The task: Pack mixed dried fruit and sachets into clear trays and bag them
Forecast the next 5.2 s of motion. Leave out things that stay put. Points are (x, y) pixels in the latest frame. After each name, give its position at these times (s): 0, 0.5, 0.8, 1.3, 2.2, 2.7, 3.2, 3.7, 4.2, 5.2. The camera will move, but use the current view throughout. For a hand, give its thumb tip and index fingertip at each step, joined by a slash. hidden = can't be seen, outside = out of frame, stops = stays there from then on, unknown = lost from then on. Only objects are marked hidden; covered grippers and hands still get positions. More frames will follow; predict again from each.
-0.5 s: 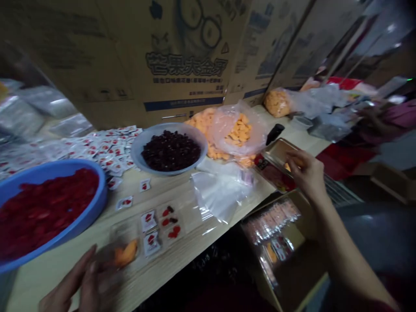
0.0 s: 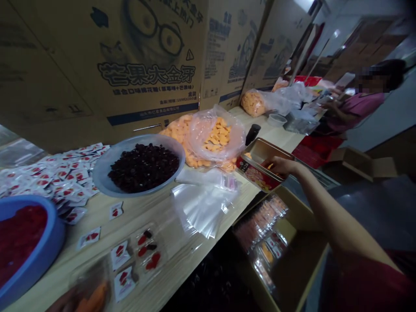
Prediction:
clear tray with fruit and sachets: (118, 270) (118, 270) (118, 270) (118, 270) (118, 270) (118, 270) (118, 270) (118, 270) (118, 270) (130, 274)
orange fruit piece: hidden (245, 168) (87, 273) (77, 289) (82, 289) (105, 288) stops
clear plastic lid: hidden hidden hidden hidden hidden hidden outside outside hidden (119, 281)
right hand: (267, 174)/(264, 170) (247, 173)/(247, 171) (87, 279)/(96, 267) (50, 301)/(69, 281) (83, 287)/(75, 298) (100, 248)/(73, 268) (136, 293)/(108, 265) (148, 289)/(119, 271) (122, 311)/(107, 283) (150, 256)/(150, 228)

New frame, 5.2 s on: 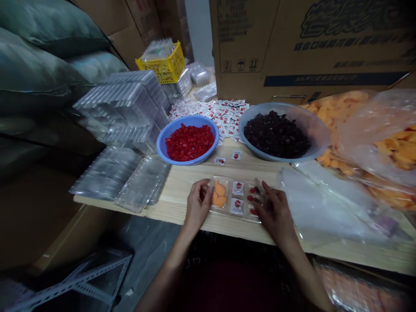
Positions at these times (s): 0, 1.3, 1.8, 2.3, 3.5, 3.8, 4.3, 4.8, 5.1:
clear tray with fruit and sachets: (237, 198) (221, 208) (216, 205) (219, 208) (259, 208) (263, 214) (273, 227) (272, 221) (276, 218)
orange fruit piece: (219, 201) (209, 224) (206, 223) (209, 224) (244, 224) (247, 232) (253, 240) (256, 233) (261, 232)
orange fruit piece: (220, 189) (203, 209) (199, 209) (203, 210) (237, 208) (239, 215) (248, 221) (249, 215) (253, 215)
clear plastic lid: (237, 196) (221, 207) (217, 204) (220, 207) (260, 208) (264, 213) (274, 227) (274, 220) (278, 217)
clear plastic bag: hidden hidden (316, 198) (315, 200) (318, 204) (312, 200) (307, 203) (304, 201) (305, 201)
left hand: (212, 190)/(210, 182) (214, 207)/(212, 199) (207, 209)/(206, 199) (211, 211)/(210, 200) (247, 209)/(243, 197) (252, 217)/(247, 206) (266, 226)/(260, 214) (264, 217)/(260, 208) (268, 216)/(263, 207)
right hand: (258, 200)/(263, 181) (289, 214)/(289, 207) (307, 225)/(306, 225) (304, 218)/(312, 224) (302, 212)/(305, 219) (313, 209)/(313, 214) (308, 210)/(303, 211) (307, 214)/(304, 217) (310, 216)/(307, 220)

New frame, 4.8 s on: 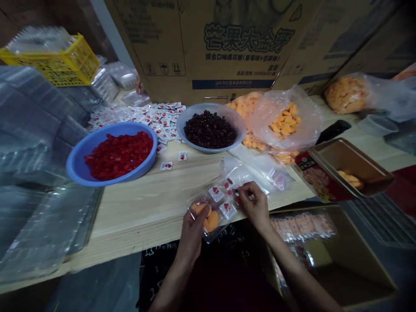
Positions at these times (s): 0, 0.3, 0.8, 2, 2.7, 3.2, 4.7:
clear tray with fruit and sachets: (218, 206) (220, 202) (215, 195) (232, 211) (193, 197) (184, 202) (206, 207)
orange fruit piece: (211, 223) (215, 220) (212, 215) (229, 228) (190, 220) (182, 224) (204, 230)
orange fruit piece: (201, 210) (205, 208) (199, 205) (218, 214) (176, 209) (167, 215) (190, 221)
clear plastic lid: (218, 205) (220, 201) (215, 194) (232, 210) (193, 196) (184, 202) (206, 206)
clear plastic bag: (238, 180) (238, 180) (234, 180) (244, 181) (247, 179) (247, 179) (241, 179)
left hand: (209, 206)/(208, 199) (212, 204)/(211, 197) (208, 202)/(206, 196) (227, 212)/(224, 205) (185, 204)/(181, 196) (174, 209)/(173, 201) (198, 219)/(195, 209)
right hand: (241, 190)/(240, 193) (243, 190)/(242, 194) (251, 193)/(249, 193) (242, 183)/(238, 185) (246, 191)/(250, 177) (228, 192)/(227, 196) (237, 188)/(239, 194)

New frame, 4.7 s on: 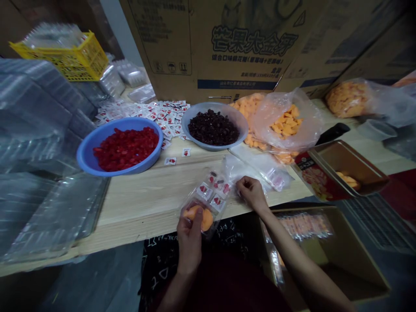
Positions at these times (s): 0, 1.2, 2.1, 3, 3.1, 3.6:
clear tray with fruit and sachets: (208, 199) (227, 198) (249, 180) (268, 178) (309, 164) (359, 264)
orange fruit piece: (206, 221) (225, 217) hidden hidden hidden hidden
orange fruit piece: (193, 212) (213, 205) hidden hidden hidden hidden
clear plastic lid: (208, 198) (227, 197) (250, 179) (268, 177) (309, 163) (359, 263)
clear plastic bag: (242, 175) (238, 182) (253, 178) (268, 176) (307, 164) (357, 264)
left hand: (201, 210)/(198, 202) (223, 202)/(222, 199) (239, 198)/(238, 199) (228, 194)/(229, 191) (223, 194)/(224, 191) (214, 200)/(211, 195)
right hand: (238, 183)/(240, 189) (238, 194)/(236, 197) (243, 198)/(239, 204) (286, 189)/(278, 173) (327, 177)/(323, 162) (390, 274)/(385, 272)

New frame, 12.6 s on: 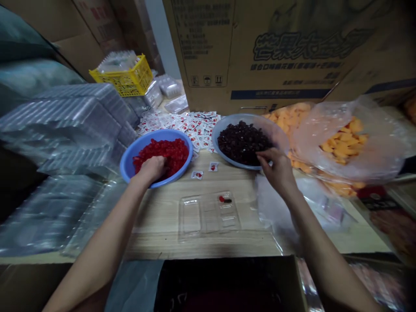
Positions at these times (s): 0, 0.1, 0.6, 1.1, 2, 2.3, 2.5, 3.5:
red fruit piece: hidden hidden (188, 176) (223, 206) (223, 212) (223, 212) (223, 212) hidden
dark fruit piece: hidden hidden hidden (247, 151) (229, 212) (228, 212) (228, 212) hidden
right hand: (257, 159)/(253, 157) (254, 156)/(251, 155) (249, 157)/(242, 154) (251, 150)/(247, 150) (232, 212)/(227, 210) (226, 239)/(224, 214) (225, 232)/(220, 219) (236, 224)/(231, 217)

